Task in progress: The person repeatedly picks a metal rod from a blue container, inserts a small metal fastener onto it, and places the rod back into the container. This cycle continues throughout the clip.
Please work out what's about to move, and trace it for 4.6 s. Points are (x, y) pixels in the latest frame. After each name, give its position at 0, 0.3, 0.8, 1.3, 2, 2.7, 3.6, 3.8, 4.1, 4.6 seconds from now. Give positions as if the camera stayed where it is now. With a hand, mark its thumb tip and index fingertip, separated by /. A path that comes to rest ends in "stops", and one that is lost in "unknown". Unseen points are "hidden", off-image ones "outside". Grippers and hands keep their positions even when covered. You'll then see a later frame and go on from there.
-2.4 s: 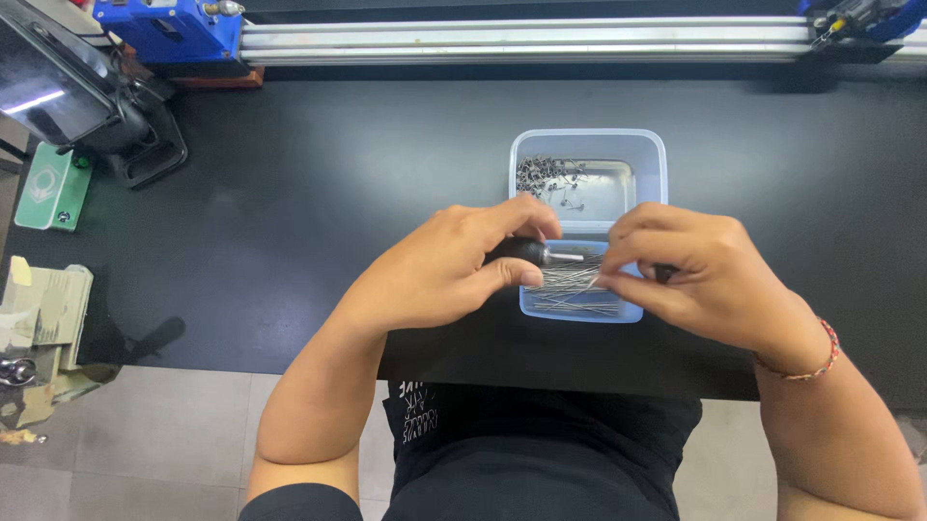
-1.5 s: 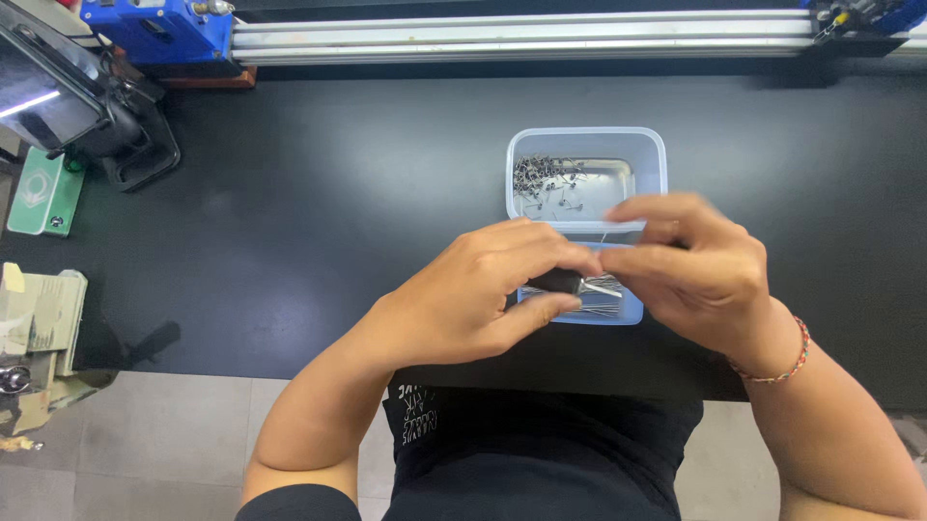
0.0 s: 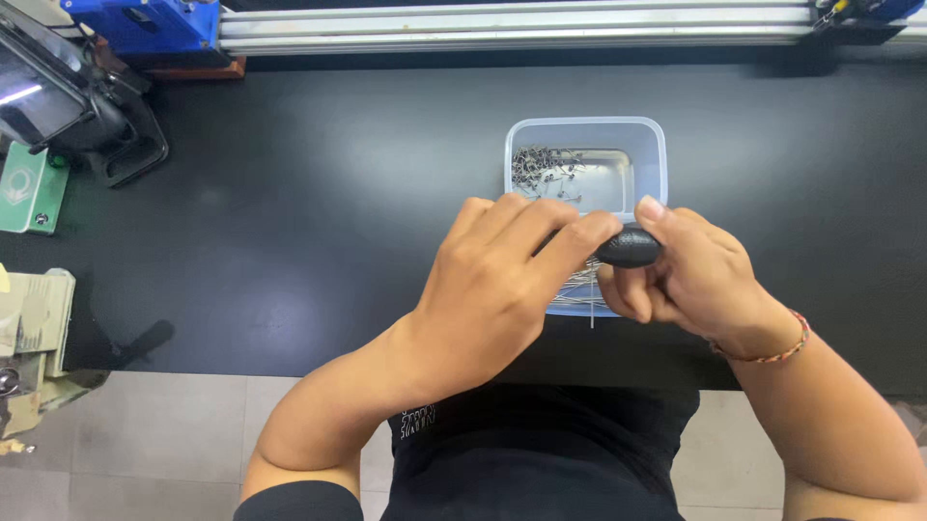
black-handled tool with metal pin: hidden (578, 240) (585, 244) (559, 236) (538, 209) (521, 185) (548, 282) (554, 268) (562, 265) (542, 230)
black oval twisting tool: (629, 247) (623, 239) (636, 240) (630, 240) (640, 252) hidden hidden (682, 258) (683, 229) (630, 228)
thin metal rod: (592, 295) (601, 253) (601, 246) (597, 238) (609, 257) hidden hidden hidden hidden hidden
thin metal rod: hidden hidden hidden hidden hidden hidden (594, 278) (594, 271) (596, 263) (592, 253)
left hand: (551, 233)/(610, 223) (576, 233)/(601, 196) (586, 235)/(611, 206) (576, 232)/(606, 219) (556, 221)/(638, 201) (526, 207)/(552, 137) (577, 327)/(583, 277) (584, 298)/(589, 266) (585, 287)/(606, 257) (542, 239)/(563, 218)
right hand: (645, 202)/(651, 314) (618, 260)/(635, 219) (631, 264)/(652, 219) (625, 263)/(645, 216) (622, 285)/(639, 229) (597, 282)/(611, 287) (619, 255)/(610, 270) (618, 233)/(612, 253) (616, 231)/(606, 244) (629, 250)/(634, 201)

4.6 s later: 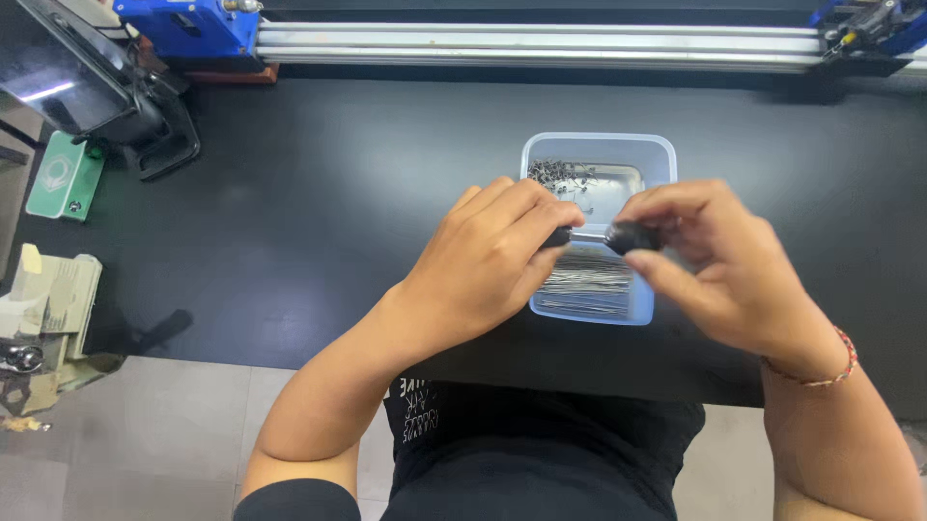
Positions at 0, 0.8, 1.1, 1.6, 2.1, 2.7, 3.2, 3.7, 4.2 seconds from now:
black-handled tool with metal pin: (552, 236) (568, 240) (560, 231) (563, 230) (559, 231) (559, 232) (553, 243) (535, 185) (536, 220)
black oval twisting tool: (636, 237) (628, 243) (628, 242) (633, 241) (629, 244) (624, 246) (651, 251) hidden hidden
left hand: (551, 244)/(572, 225) (572, 252)/(582, 212) (542, 230)/(605, 218) (549, 227)/(612, 218) (545, 240)/(611, 221) (544, 237)/(602, 223) (579, 268)/(602, 147) (522, 188)/(556, 146) (551, 236)/(575, 188)
right hand: (634, 258)/(640, 212) (634, 254)/(614, 237) (666, 212)/(603, 227) (671, 208)/(635, 279) (662, 208)/(634, 292) (655, 219)/(628, 214) (622, 269)/(638, 237) (613, 294)/(613, 298) (603, 280)/(614, 282)

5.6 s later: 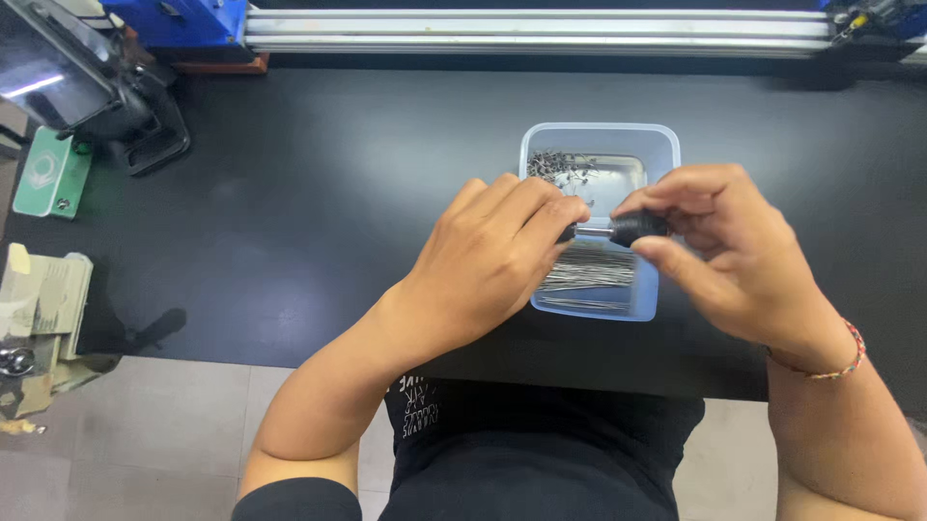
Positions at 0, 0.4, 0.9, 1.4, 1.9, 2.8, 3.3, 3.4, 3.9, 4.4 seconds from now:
black-handled tool with metal pin: (563, 233) (561, 233) (564, 245) (566, 230) (569, 233) (574, 238) (582, 246) (576, 245) (548, 240) (563, 244)
black oval twisting tool: (640, 227) (640, 237) (612, 243) (641, 240) (641, 243) (633, 239) (636, 246) (639, 248) (671, 232) hidden
thin metal rod: hidden hidden (580, 246) hidden hidden (597, 244) (601, 246) (599, 245) (589, 238) (599, 249)
left hand: (554, 229)/(573, 217) (570, 240)/(579, 219) (559, 252)/(581, 225) (566, 220)/(619, 219) (555, 220)/(628, 212) (581, 230)/(611, 172) (584, 229)/(622, 186) (554, 211)/(634, 190) (578, 270)/(598, 168) (587, 266)/(605, 196)
right hand: (645, 248)/(655, 201) (626, 274)/(652, 235) (631, 259)/(605, 263) (665, 194)/(688, 299) (663, 189)/(657, 302) (634, 254)/(643, 220) (613, 264)/(636, 224) (619, 271)/(636, 222) (643, 243)/(672, 223) (618, 251)/(610, 246)

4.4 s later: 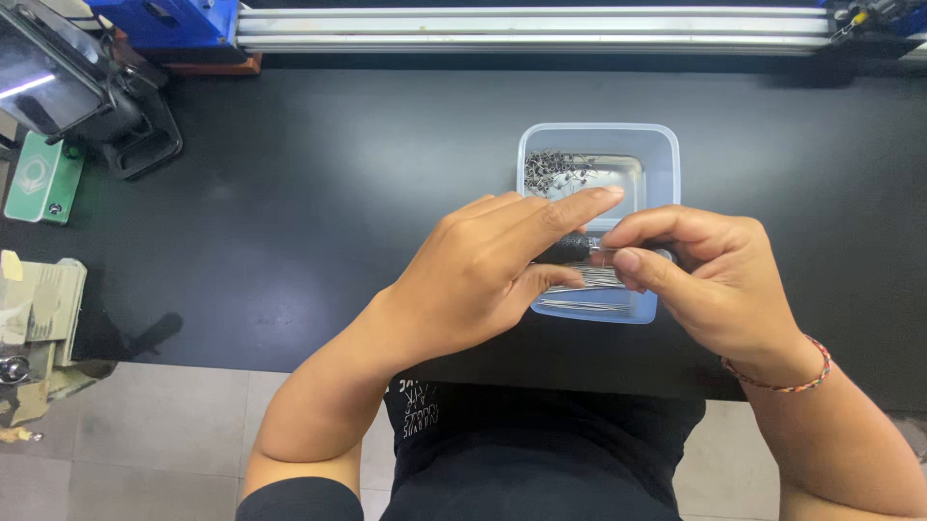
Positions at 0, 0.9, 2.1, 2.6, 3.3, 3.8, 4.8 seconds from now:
black-handled tool with metal pin: (562, 249) (530, 217) (562, 244) (560, 237) (564, 249) (560, 238) (553, 232)
thin metal rod: hidden hidden hidden hidden (592, 247) (601, 272) (589, 255)
left hand: (587, 270)/(604, 201) (547, 236)/(569, 183) (564, 252)/(579, 226) (564, 236)/(570, 221) (576, 258)/(576, 225) (579, 234)/(606, 226) (574, 230)/(599, 226)
right hand: (617, 255)/(609, 249) (597, 270)/(627, 279) (631, 260)/(631, 213) (640, 255)/(654, 230) (626, 270)/(609, 232) (621, 273)/(631, 230) (618, 283)/(639, 226)

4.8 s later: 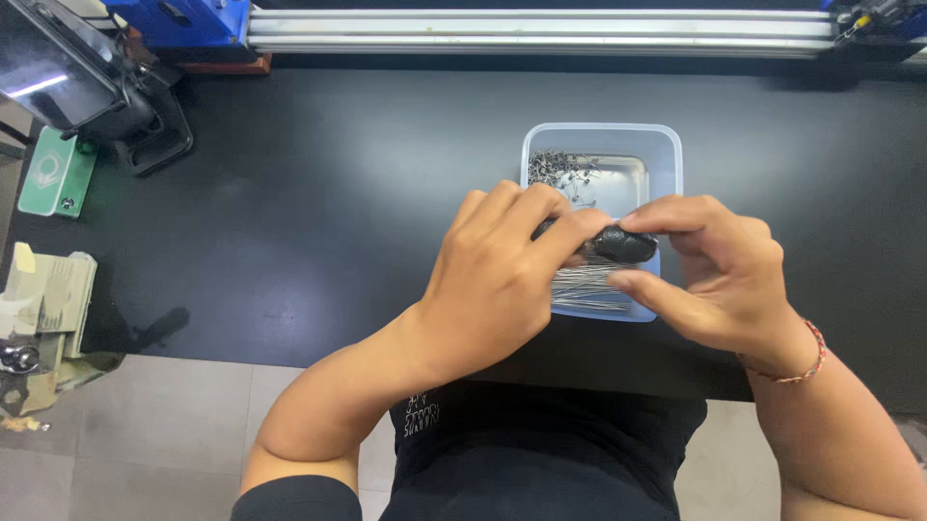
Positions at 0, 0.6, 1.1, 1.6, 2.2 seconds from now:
black-handled tool with metal pin: (550, 229) (578, 250) (554, 229) (532, 211) (561, 273)
black oval twisting tool: (624, 243) (628, 250) (674, 228) (678, 244) (684, 265)
left hand: (571, 227)/(596, 223) (570, 233)/(608, 199) (501, 174)/(553, 142) (531, 225)/(563, 190) (588, 306)/(601, 274)
right hand: (615, 280)/(635, 224) (601, 271)/(627, 231) (645, 231)/(655, 218) (599, 266)/(613, 266) (625, 243)/(612, 262)

